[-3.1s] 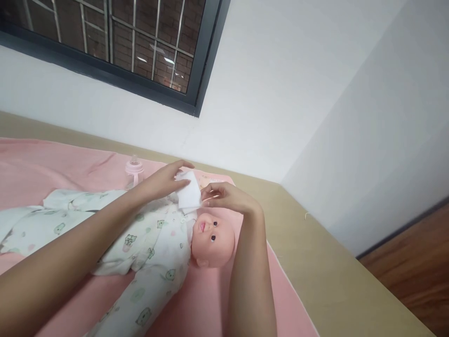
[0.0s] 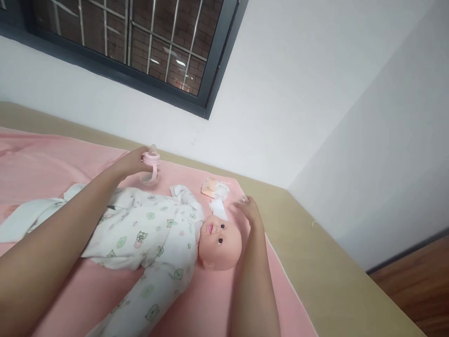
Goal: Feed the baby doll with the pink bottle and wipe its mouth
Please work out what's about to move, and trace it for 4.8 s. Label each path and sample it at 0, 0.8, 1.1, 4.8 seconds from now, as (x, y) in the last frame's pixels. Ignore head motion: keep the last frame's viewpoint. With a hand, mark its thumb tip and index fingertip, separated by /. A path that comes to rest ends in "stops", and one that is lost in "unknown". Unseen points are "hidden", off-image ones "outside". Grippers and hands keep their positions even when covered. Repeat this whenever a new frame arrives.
pink baby bottle: hidden (199, 179) (202, 178) (241, 206)
clear bottle cap: (240, 202) (215, 167) (213, 168) (250, 195)
right hand: (234, 204)/(240, 197) (201, 177)/(212, 153) (197, 182)/(225, 147) (241, 204)/(261, 188)

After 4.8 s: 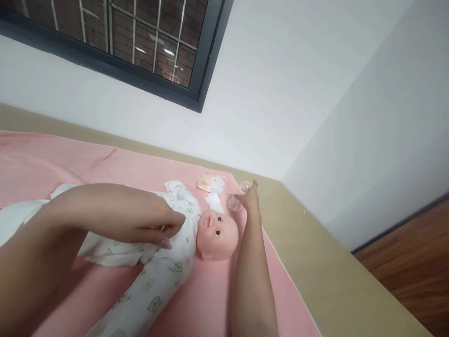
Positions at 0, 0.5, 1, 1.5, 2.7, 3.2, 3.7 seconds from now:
pink baby bottle: (237, 198) (236, 180) (192, 168) (174, 167) hidden hidden (137, 173)
clear bottle cap: (246, 187) (250, 170) (203, 155) (203, 152) (235, 201) (234, 206) (234, 206)
left hand: (165, 237)/(152, 235) (176, 197)/(184, 187) (187, 180)/(194, 163) (172, 174)/(181, 159) unknown
right hand: (237, 197)/(256, 180) (235, 176)/(256, 162) (183, 165)/(209, 144) (215, 158)/(227, 148) (234, 204)/(237, 193) (244, 192)/(246, 193) (250, 194)/(248, 195)

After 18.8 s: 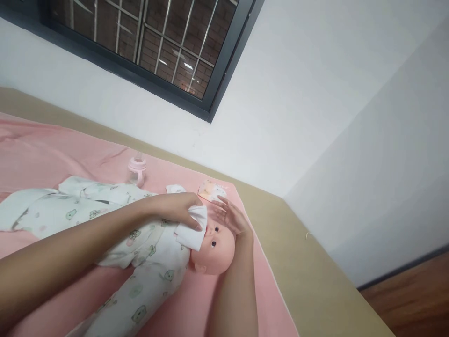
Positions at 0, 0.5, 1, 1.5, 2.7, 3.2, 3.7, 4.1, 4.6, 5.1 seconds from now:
white tissue: (197, 211) (192, 228) (193, 224) (196, 223) (201, 226) (194, 231) (191, 231) (191, 227) (196, 223) (197, 234)
right hand: (226, 202)/(219, 198) (217, 206)/(213, 204) stops

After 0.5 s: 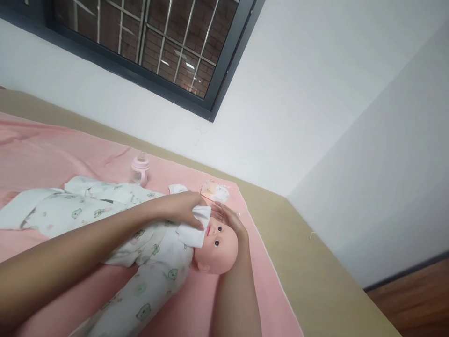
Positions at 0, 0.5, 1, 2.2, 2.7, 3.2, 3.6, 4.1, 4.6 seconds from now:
white tissue: (195, 227) (196, 223) (199, 223) (204, 226) (196, 230) (194, 230) (194, 226) (199, 222) (200, 234)
left hand: (202, 228)/(193, 218) (202, 223)/(192, 216) (204, 221)/(205, 221) (209, 224)/(209, 225) (205, 226)/(194, 223) (201, 228)/(192, 221) (201, 221)/(192, 216) (205, 219)/(208, 220) (206, 230)/(212, 232)

